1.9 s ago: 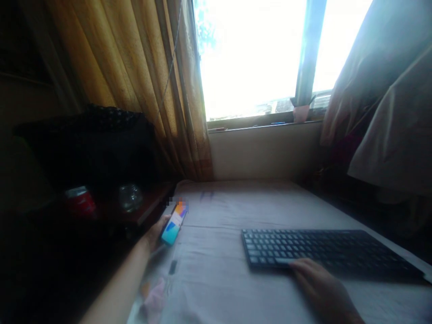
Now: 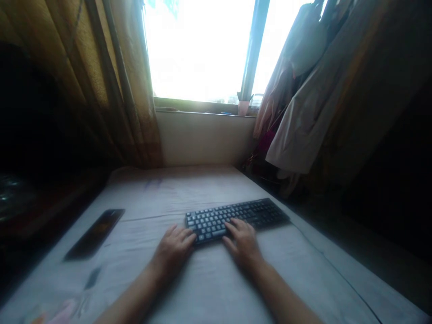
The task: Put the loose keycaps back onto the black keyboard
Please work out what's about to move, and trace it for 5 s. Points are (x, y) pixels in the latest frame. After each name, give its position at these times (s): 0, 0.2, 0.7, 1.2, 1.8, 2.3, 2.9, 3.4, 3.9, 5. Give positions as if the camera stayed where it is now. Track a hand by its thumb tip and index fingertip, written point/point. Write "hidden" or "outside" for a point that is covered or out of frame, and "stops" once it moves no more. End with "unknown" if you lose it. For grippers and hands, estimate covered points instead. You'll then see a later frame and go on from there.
black keyboard: (236, 219) (236, 219) (228, 225) (220, 229) (210, 228) (202, 233) (207, 234) (207, 234) (208, 235) (207, 220)
left hand: (189, 245)/(197, 238) (178, 252)/(189, 247) (175, 240)/(173, 228) (166, 260)/(163, 234) (150, 227)/(140, 248) (147, 231)/(148, 227) (153, 235)/(150, 230) (148, 233)/(152, 230) (152, 232)/(151, 232) (142, 226)/(144, 214)
right hand: (227, 237)/(224, 224) (222, 242)/(219, 228) (270, 214)/(275, 211) (268, 210)/(271, 206) (267, 196)/(271, 192) (244, 206)/(249, 199) (201, 238)/(204, 218) (187, 248)/(190, 223) (209, 228)/(217, 213) (264, 198)/(261, 197)

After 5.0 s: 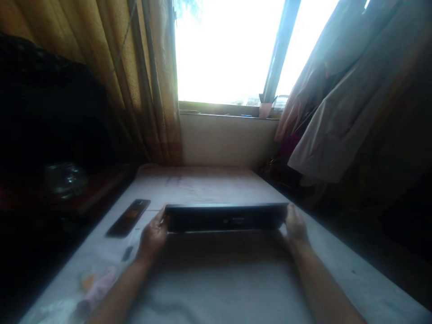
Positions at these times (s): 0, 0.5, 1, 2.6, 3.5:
black keyboard: (226, 218) (232, 238) (227, 250) (225, 255) (225, 255)
small pink cloth: (101, 286) (101, 286) (101, 286) (149, 268) (211, 266)
left hand: (167, 216)/(168, 206) (158, 241)/(162, 232) (163, 267)/(162, 250) (142, 264)/(143, 268) (210, 260)/(211, 262)
right hand: (285, 204)/(282, 203) (298, 226)/(289, 227) (288, 237)/(282, 236) (284, 239)/(281, 233) (217, 264)/(213, 269)

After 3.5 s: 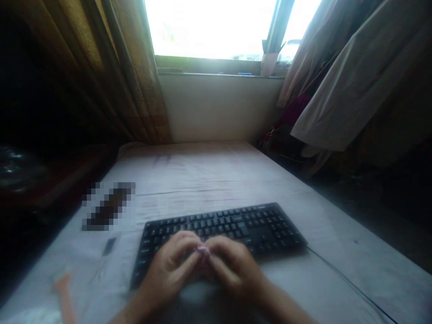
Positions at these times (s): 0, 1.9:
right hand: (210, 256)/(206, 261) (207, 268)/(203, 262)

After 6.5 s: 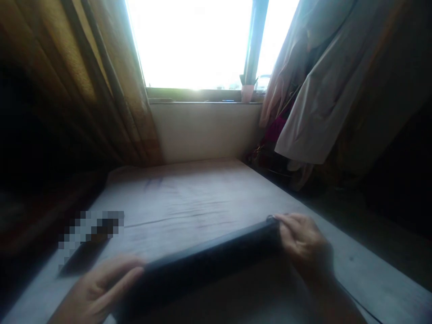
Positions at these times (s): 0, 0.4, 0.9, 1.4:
right hand: (286, 223)/(279, 216) (285, 226)/(279, 217) (288, 223)/(280, 215) (275, 229)/(267, 221)

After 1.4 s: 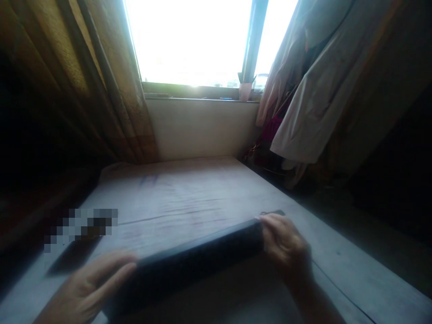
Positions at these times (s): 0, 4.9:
black keyboard: (199, 261) (204, 284)
right hand: (267, 225)/(259, 218) (269, 272)/(254, 261)

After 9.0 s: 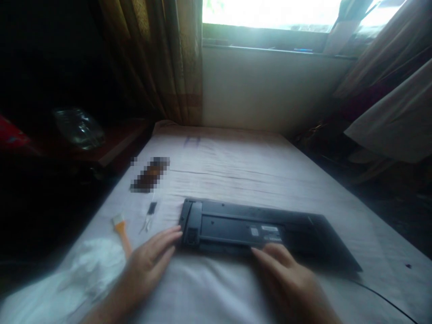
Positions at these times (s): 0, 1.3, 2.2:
black keyboard: (260, 233) (256, 231) (251, 233)
left hand: (172, 248)/(182, 235) (180, 228)/(187, 214) unknown
right hand: (268, 265)/(252, 250) (273, 256)/(261, 248) (328, 259)/(311, 251)

